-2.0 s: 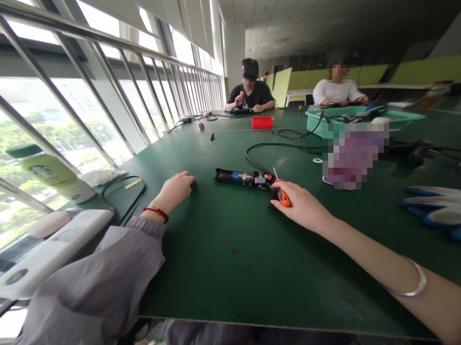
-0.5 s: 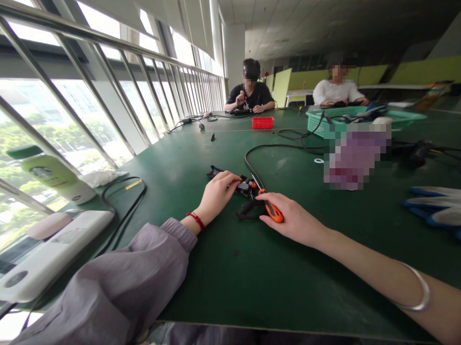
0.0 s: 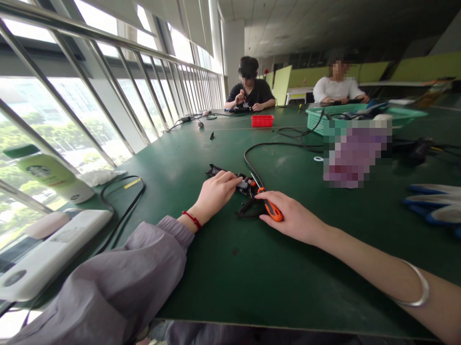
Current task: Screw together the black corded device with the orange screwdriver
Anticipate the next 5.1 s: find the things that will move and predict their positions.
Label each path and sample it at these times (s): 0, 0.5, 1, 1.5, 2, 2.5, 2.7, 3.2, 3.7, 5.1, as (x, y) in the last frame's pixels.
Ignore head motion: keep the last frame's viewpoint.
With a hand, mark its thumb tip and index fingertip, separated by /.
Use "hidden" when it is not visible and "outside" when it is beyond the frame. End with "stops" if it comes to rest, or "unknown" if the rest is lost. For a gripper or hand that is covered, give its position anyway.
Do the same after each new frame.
orange-handled screwdriver: (267, 203) (267, 204) (268, 203) (268, 204) (269, 202) (289, 175) (297, 177) (296, 180) (297, 180) (293, 178)
left hand: (236, 184)/(241, 181) (238, 196)/(241, 193) (239, 188)/(241, 188) (242, 190)/(243, 190) (242, 190)/(246, 188) (240, 191)/(233, 177) (244, 198)/(237, 183) (243, 198)/(238, 184) (242, 198)/(240, 182) (237, 195)/(242, 180)
right hand: (262, 218)/(255, 199) (265, 218)/(256, 200) (266, 218)/(256, 201) (265, 218)/(256, 201) (263, 214)/(257, 197) (290, 181)/(294, 173) (300, 174)/(303, 174) (298, 175)/(301, 177) (302, 176)/(304, 168) (302, 182)/(307, 162)

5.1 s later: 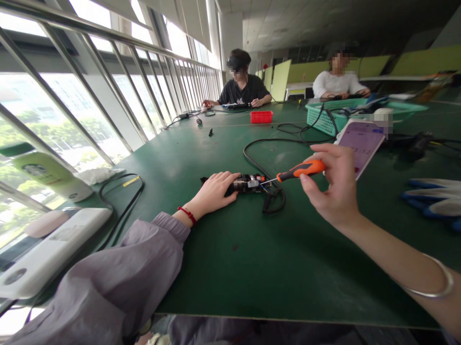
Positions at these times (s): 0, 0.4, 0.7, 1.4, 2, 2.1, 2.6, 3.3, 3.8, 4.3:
orange-handled screwdriver: (293, 173) (294, 174) (294, 175) (294, 178) (295, 183) (295, 183) (293, 178) (297, 183) (298, 179) (296, 176)
right hand: (302, 177)/(308, 156) (301, 176)/(305, 158) (299, 177)/(304, 158) (296, 179)/(299, 163) (295, 181)/(294, 172) (294, 181)/(295, 171) (295, 181)/(298, 165) (295, 177)/(297, 175) (301, 172)/(300, 171) (295, 178)/(302, 157)

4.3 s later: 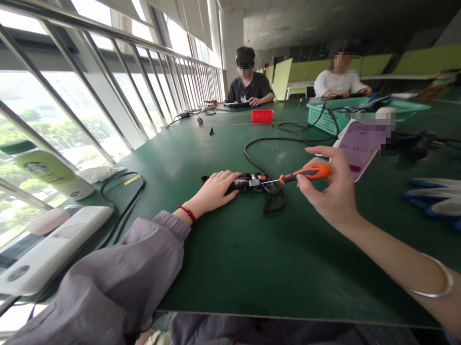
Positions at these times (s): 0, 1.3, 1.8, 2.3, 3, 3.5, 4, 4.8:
right hand: (296, 177)/(303, 156) (295, 177)/(299, 163) (294, 179)/(302, 155) (294, 179)/(310, 149) (294, 178)/(299, 161) (292, 179)/(307, 152) (292, 181)/(302, 156) (292, 177)/(292, 168)

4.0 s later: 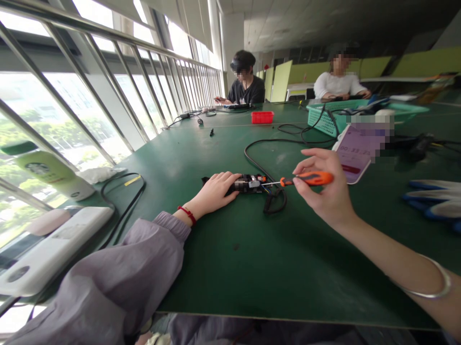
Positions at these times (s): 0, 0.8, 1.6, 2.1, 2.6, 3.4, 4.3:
right hand: (292, 182)/(302, 157) (292, 178)/(292, 169) (291, 177)/(296, 163) (297, 172)/(297, 168) (295, 175)/(295, 173) (303, 168)/(302, 162) (294, 179)/(303, 155)

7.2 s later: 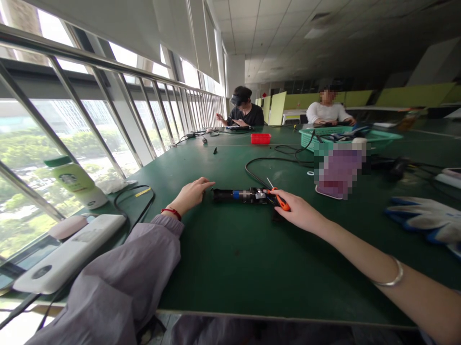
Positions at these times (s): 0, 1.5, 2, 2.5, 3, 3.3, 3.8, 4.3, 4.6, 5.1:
orange-handled screwdriver: (278, 196) (277, 198) (270, 204) (270, 203) (270, 203) (270, 204) (271, 204) (265, 207) stops
left hand: (200, 191)/(215, 183) (200, 193)/(202, 194) (230, 196)/(232, 196) (246, 202)/(249, 202) (247, 201)/(247, 202) (244, 202)/(247, 201) (242, 203)/(248, 200) (232, 196)/(239, 189) (240, 196)/(243, 196) (244, 199)/(251, 193)
right hand: (277, 209)/(269, 193) (273, 212)/(268, 198) (265, 218)/(262, 202) (268, 219)/(262, 203) (269, 218)/(261, 204) (269, 219)/(261, 204) (269, 219)/(261, 203) (265, 219)/(257, 205) stops

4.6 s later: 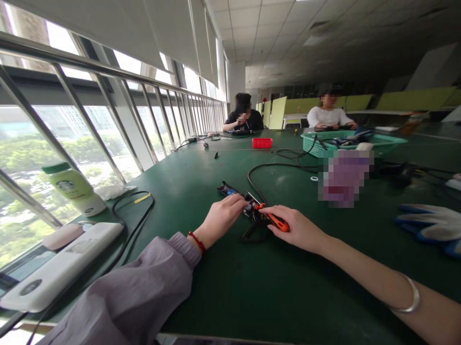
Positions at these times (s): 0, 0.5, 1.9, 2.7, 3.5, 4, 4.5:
orange-handled screwdriver: (269, 215) (269, 215) (288, 203) (287, 210) (287, 210) (286, 209) (284, 205)
left hand: (242, 204)/(245, 203) (247, 208)/(254, 201) (246, 212)/(242, 194) (245, 212)/(240, 199) stops
right hand: (270, 228)/(259, 212) (271, 229)/(260, 214) (287, 209)/(289, 206) (285, 211)/(288, 211) (289, 208)/(290, 204) (290, 209)/(288, 199) (291, 211)/(289, 194)

